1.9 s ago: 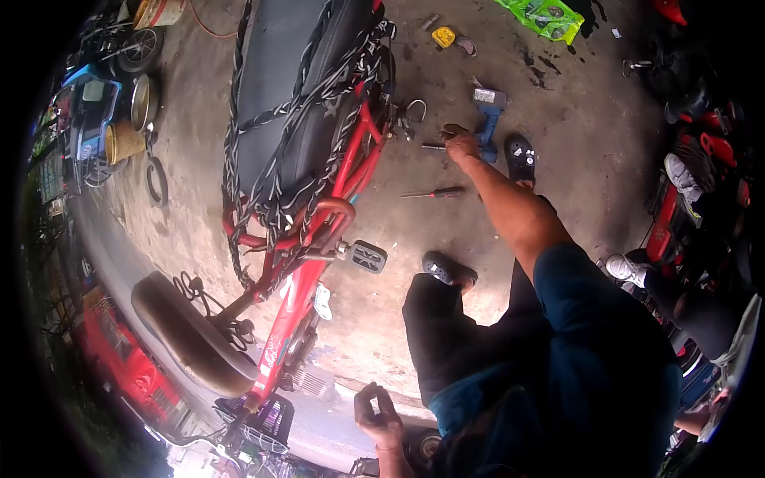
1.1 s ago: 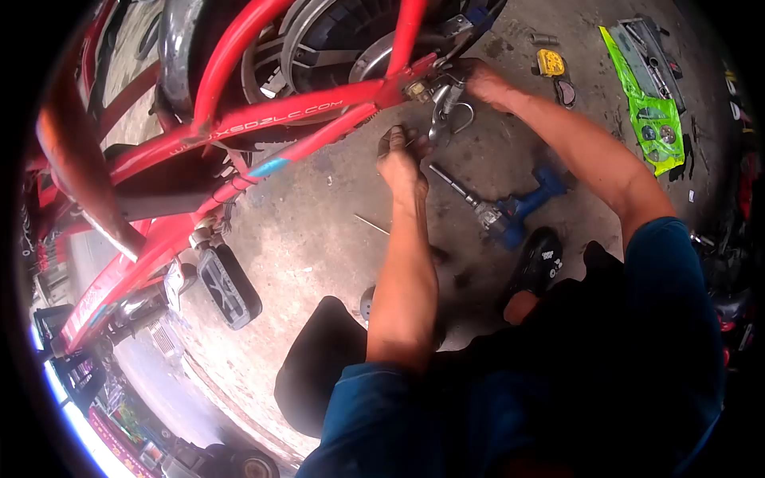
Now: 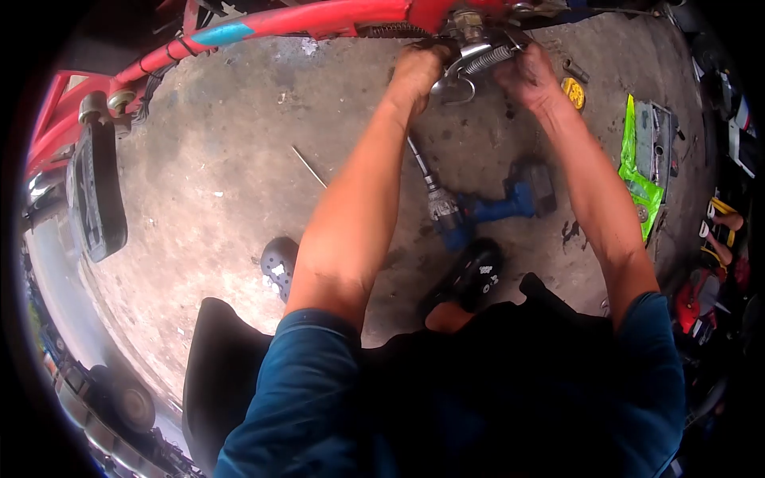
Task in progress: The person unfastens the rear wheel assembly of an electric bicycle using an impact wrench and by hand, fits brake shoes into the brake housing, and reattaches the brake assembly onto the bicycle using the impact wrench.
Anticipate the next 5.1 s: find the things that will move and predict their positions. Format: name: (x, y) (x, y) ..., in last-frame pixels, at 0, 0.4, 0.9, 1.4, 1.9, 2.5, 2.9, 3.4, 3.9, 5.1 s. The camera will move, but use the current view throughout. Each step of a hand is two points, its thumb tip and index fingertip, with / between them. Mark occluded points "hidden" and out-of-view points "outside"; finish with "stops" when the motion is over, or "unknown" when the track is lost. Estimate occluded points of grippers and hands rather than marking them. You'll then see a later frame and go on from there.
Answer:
thin metal wire: (418, 79) (421, 76) hidden hidden hidden hidden hidden hidden hidden (391, 49)
left hand: (449, 50)/(454, 48) (386, 63)/(392, 58) (426, 65)/(427, 51) (455, 56)/(453, 50) (429, 50)/(431, 50) (443, 44)/(441, 46) (442, 40)/(436, 37) (445, 43)/(442, 41) (444, 64)/(444, 60) (357, 49)/(355, 50)
right hand: (500, 28)/(483, 17) (475, 53)/(465, 44) (499, 28)/(487, 16) (489, 29)/(477, 17) (522, 36)/(510, 27) (499, 49)/(492, 39) (486, 32)/(474, 19) (468, 41)/(454, 31) (468, 29)/(447, 25) (469, 20)/(443, 20)

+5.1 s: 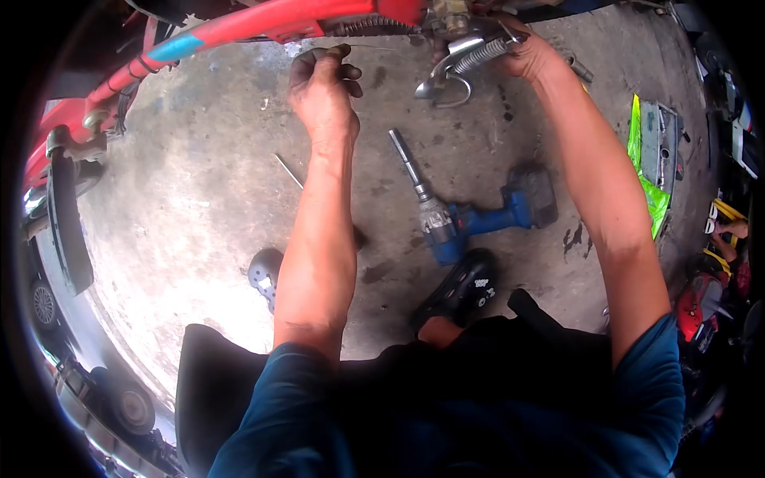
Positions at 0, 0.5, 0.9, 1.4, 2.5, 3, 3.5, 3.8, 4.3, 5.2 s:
thin metal wire: (372, 48) (406, 37) (386, 43) (353, 55) hidden (366, 55) (396, 59) (404, 36) (418, 62) hidden
left hand: (334, 50)/(332, 50) (397, 43)/(397, 39) (425, 47)/(418, 43) (312, 79)/(320, 69) (325, 29)/(335, 0) (316, 79)/(312, 73) (367, 49)/(369, 37) (395, 43)/(399, 34) (401, 55)/(407, 51) (434, 54)/(433, 33)
right hand: (459, 12)/(431, 14) (460, 12)/(436, 10) (465, 15)/(445, 18) (453, 14)/(431, 17) (462, 20)/(437, 21) (460, 17)/(429, 13) (448, 19)/(429, 14) (447, 18)/(429, 7) (460, 18)/(443, 14) (472, 24)/(459, 9)

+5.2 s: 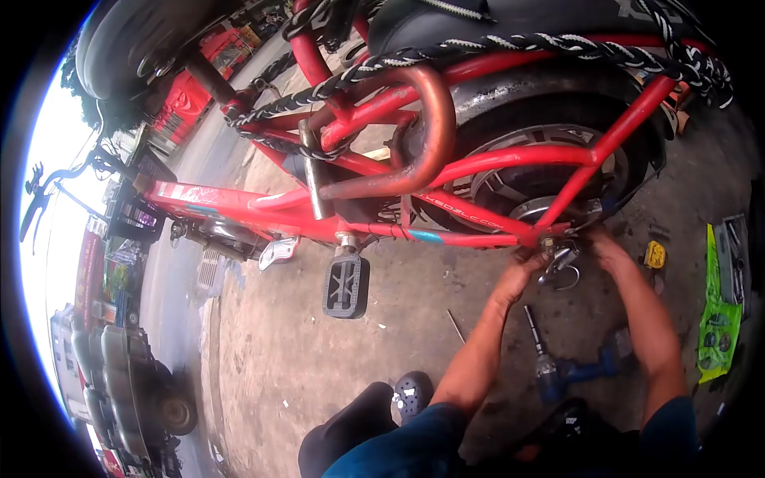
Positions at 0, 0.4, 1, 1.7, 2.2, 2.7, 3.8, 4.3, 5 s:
left hand: (547, 257)/(548, 242) (548, 248)/(547, 233) (549, 247)/(548, 235) (540, 253)/(544, 248) (526, 243)/(527, 238) (537, 253)/(541, 250) (512, 282)/(517, 288) (527, 271)/(525, 265) (543, 342)/(534, 337)
right hand: (569, 231)/(564, 219) (590, 242)/(586, 233) (569, 237)/(561, 218) (568, 235)/(556, 217) (572, 234)/(560, 220) (561, 234)/(553, 216) (659, 246)/(647, 238) (613, 219)/(606, 224) (617, 347)/(621, 350)

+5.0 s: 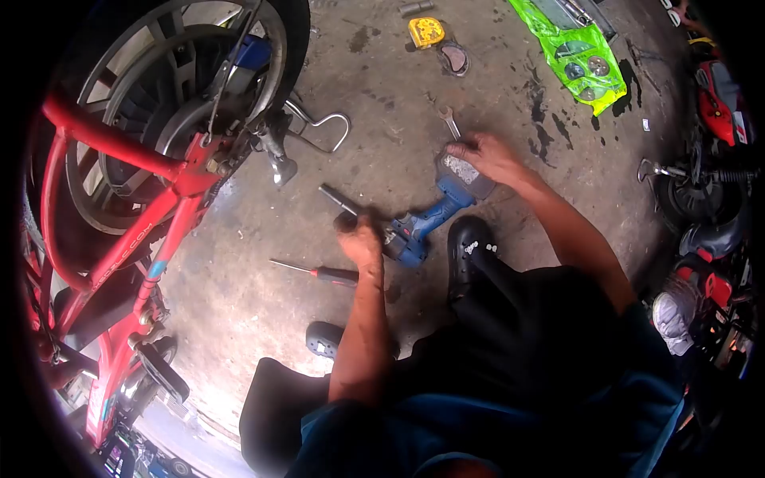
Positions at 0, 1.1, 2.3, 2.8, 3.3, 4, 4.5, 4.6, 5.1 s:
round chrome-rimmed brake cover: (453, 59) (410, 156) (264, 159) (265, 142) (267, 148) (275, 136) (277, 136) (277, 136) (285, 131)
small metal bolt: hidden (432, 101) (224, 142) (204, 153) (197, 156) (204, 144) stops
left hand: (366, 209)/(356, 211) (397, 159)/(396, 148) (203, 196)/(202, 186) (189, 188)/(192, 176) (205, 205)/(202, 185) (204, 197)/(205, 188) (208, 200)/(207, 188) (207, 200)/(206, 186) (203, 196)/(205, 177)
right hand: (448, 152)/(462, 147) (427, 104)/(437, 100) (232, 153)/(230, 126) (216, 156)/(212, 139) (215, 164)/(208, 152) (218, 150)/(196, 130) (218, 155)/(206, 132) (220, 156)/(204, 136) (218, 153)/(199, 131)

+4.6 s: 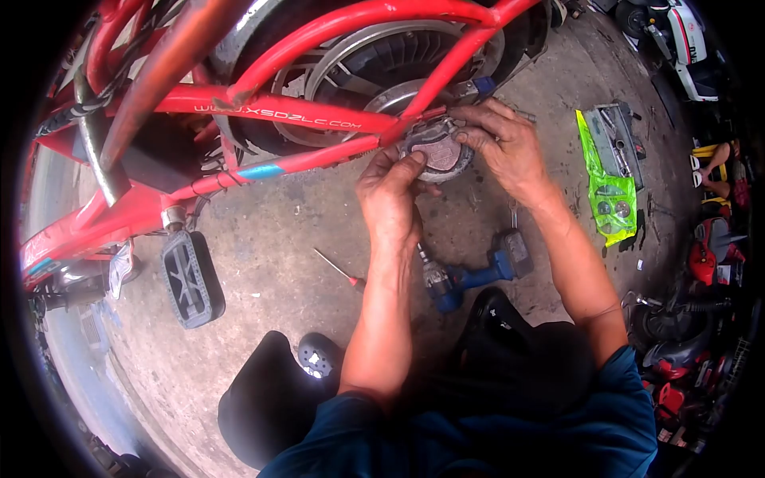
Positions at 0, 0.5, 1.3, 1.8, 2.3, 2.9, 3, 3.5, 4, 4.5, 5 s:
round chrome-rimmed brake cover: (438, 151) (446, 150) (436, 153) (432, 153) (427, 151) (427, 151) (430, 148) (419, 148) (455, 139) (441, 143) (424, 149)
left hand: (417, 154)/(415, 144) (422, 149)/(423, 138) (417, 156)/(413, 148) (416, 153)/(412, 146) (417, 156)/(412, 146) (412, 149)/(407, 141) (411, 150)/(404, 145) (415, 191)/(408, 192) (523, 395)/(505, 366) (558, 228)/(557, 231) (474, 269)/(469, 275)
right hand: (461, 136)/(457, 114) (462, 133)/(464, 110) (455, 132)/(456, 119) (453, 134)/(459, 127) (444, 136)/(454, 132) (441, 134)/(453, 123) (443, 136)/(454, 125) (446, 134)/(451, 129) (442, 122)/(447, 137) (455, 141)/(448, 152) (465, 106)/(449, 122)

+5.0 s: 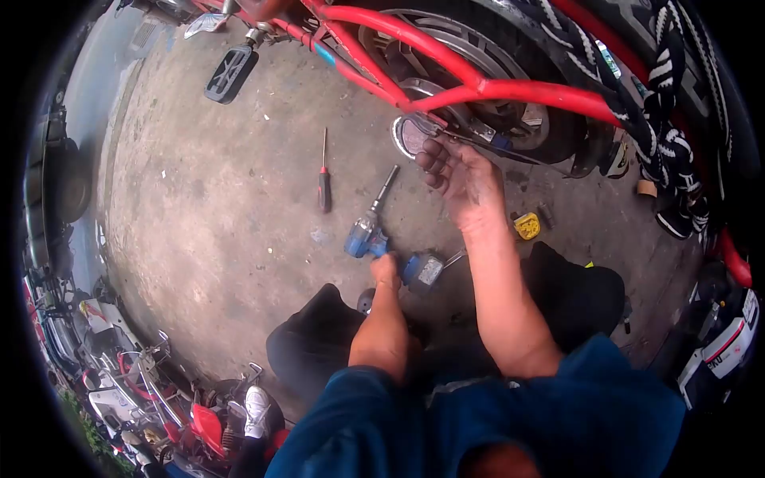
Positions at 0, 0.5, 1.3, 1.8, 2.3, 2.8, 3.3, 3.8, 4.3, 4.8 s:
blue cordless impact wrench: (377, 245) (363, 265) (375, 268) (363, 265) (378, 264) (382, 259) (381, 257) (330, 342) (272, 308) (345, 283)
left hand: (395, 252)/(390, 252) (376, 266)/(376, 261) (412, 288)/(404, 250) (404, 277)/(384, 248) (417, 282)/(412, 251) (416, 277)/(415, 254) (411, 280)/(411, 252) (362, 364)/(354, 317) (306, 330)/(292, 277) (364, 309)/(363, 272)
right hand: (456, 137)/(439, 136) (456, 150)/(438, 148) (459, 155)/(441, 149) (450, 154)/(437, 148) (455, 149)/(447, 151) (444, 152)/(441, 153) (462, 171)/(454, 171) (487, 211)/(498, 210) (431, 211)/(433, 211) (431, 176)/(421, 163)

